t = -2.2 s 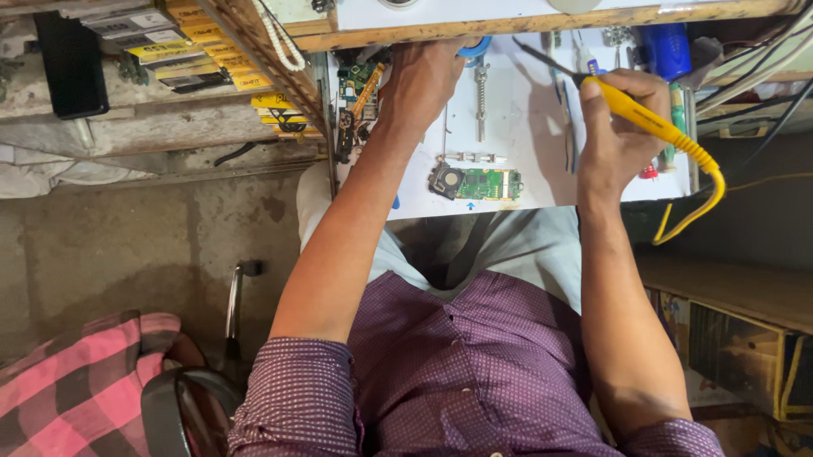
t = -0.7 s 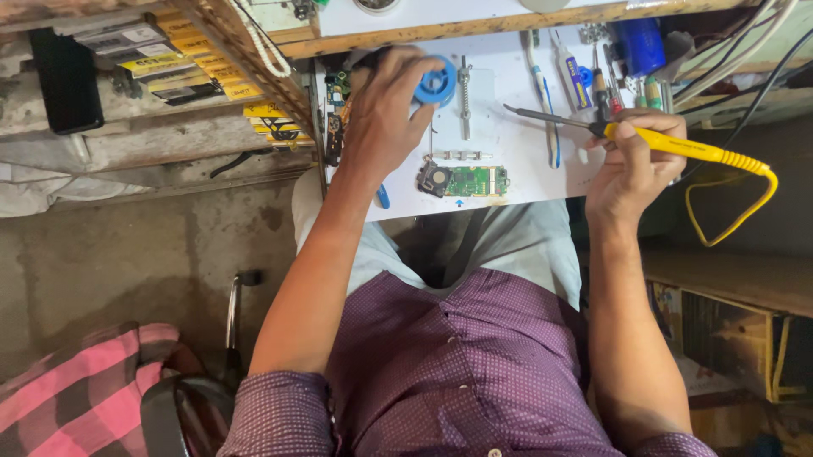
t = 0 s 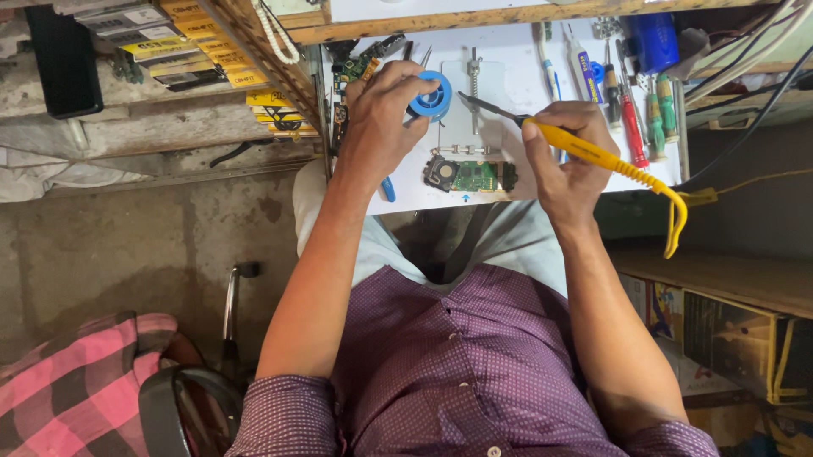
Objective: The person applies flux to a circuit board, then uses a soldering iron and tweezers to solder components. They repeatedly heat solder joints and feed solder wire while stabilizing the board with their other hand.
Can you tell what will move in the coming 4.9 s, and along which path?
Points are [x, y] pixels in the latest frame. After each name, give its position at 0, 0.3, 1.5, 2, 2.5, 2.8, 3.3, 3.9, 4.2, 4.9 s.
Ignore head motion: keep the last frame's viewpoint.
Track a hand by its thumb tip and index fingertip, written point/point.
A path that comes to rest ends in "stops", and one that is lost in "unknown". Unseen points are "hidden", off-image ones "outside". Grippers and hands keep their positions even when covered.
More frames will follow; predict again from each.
yellow soldering iron: [565, 140] [558, 139] [684, 190] [678, 207] [679, 213] [678, 213] [683, 214] [678, 210] [679, 210] [652, 220]
silver metal tweezers: [423, 61] [423, 61] [423, 61] [423, 61] [400, 94] [404, 92] [378, 95] [363, 183] [393, 179] [412, 180]
left hand: [423, 121]/[431, 86] [424, 121]/[432, 89] [439, 151]/[434, 123] [435, 186]/[425, 155] [413, 105]/[399, 88] [414, 100]/[401, 91] [375, 110]/[362, 95] [359, 177]/[358, 169] [414, 181]/[401, 169] [438, 186]/[429, 177]
right hand: [529, 128]/[544, 122] [521, 126]/[536, 122] [672, 183]/[680, 185] [657, 197]/[677, 200] [658, 203]/[678, 207] [659, 204]/[678, 208] [666, 204]/[682, 208] [664, 201]/[681, 205] [663, 201]/[680, 204] [628, 210]/[652, 208]

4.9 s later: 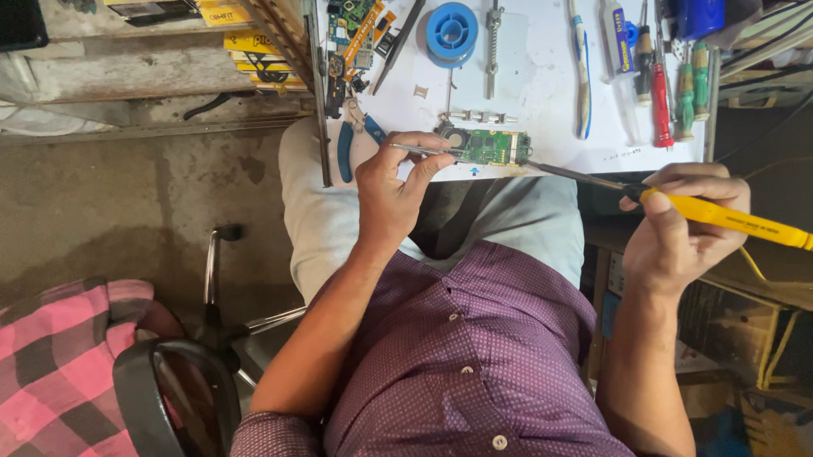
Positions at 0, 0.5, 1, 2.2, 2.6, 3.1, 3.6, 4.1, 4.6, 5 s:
yellow soldering iron: [680, 204] [653, 205] [644, 206] [639, 205] [638, 205] [635, 207] [632, 206] [628, 191] [636, 195] [633, 198]
right hand: [655, 193]/[680, 191] [618, 191]/[642, 189] [604, 191]/[629, 189] [591, 190]/[612, 190] [589, 188]/[610, 190] [583, 188]/[602, 190] [578, 186]/[599, 185] [571, 174]/[584, 170] [577, 178]/[595, 177] [581, 183]/[600, 183]

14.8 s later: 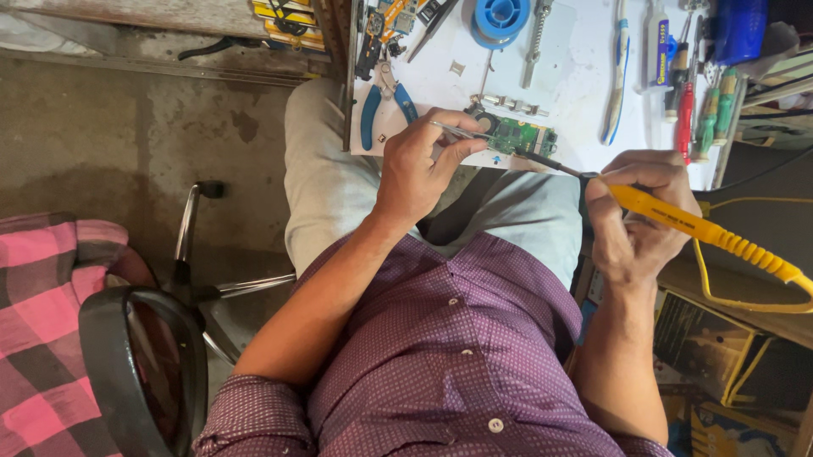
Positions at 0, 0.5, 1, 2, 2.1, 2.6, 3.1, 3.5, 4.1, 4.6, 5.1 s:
yellow soldering iron: [649, 206] [649, 206] [648, 206] [648, 207] [647, 205] [647, 203] [646, 203] [646, 203] [644, 204] [644, 204] [681, 205]
right hand: [600, 183]/[615, 186] [600, 183]/[615, 185] [597, 182]/[613, 185] [598, 183]/[613, 185] [598, 183]/[612, 184] [597, 182]/[610, 182] [596, 182]/[609, 184] [595, 181]/[609, 183] [592, 181]/[607, 183] [591, 181]/[607, 181] [622, 177]/[644, 176]

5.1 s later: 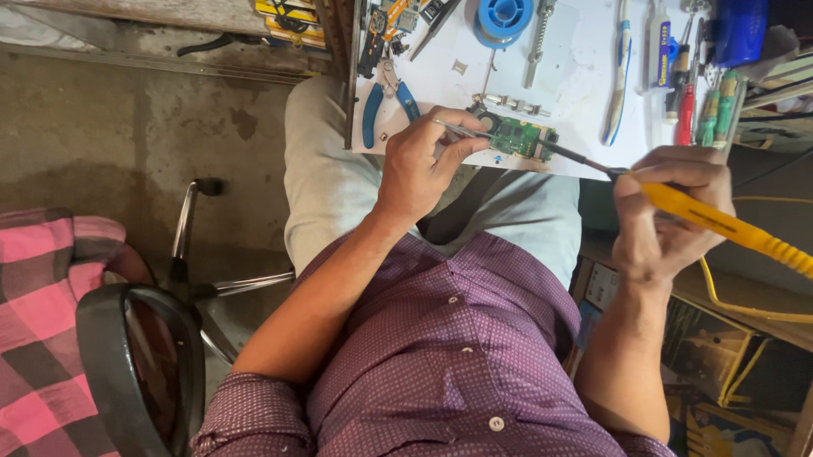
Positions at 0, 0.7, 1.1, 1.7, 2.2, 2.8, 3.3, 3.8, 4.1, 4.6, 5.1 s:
yellow soldering iron: [681, 206] [655, 203] [655, 203] [654, 202] [654, 202] [652, 201] stops
right hand: [623, 177]/[645, 176] [605, 180]/[623, 182] [607, 180]/[624, 181] [603, 182]/[621, 181] [603, 181]/[618, 182] [601, 178]/[616, 181] [598, 176]/[614, 177] stops

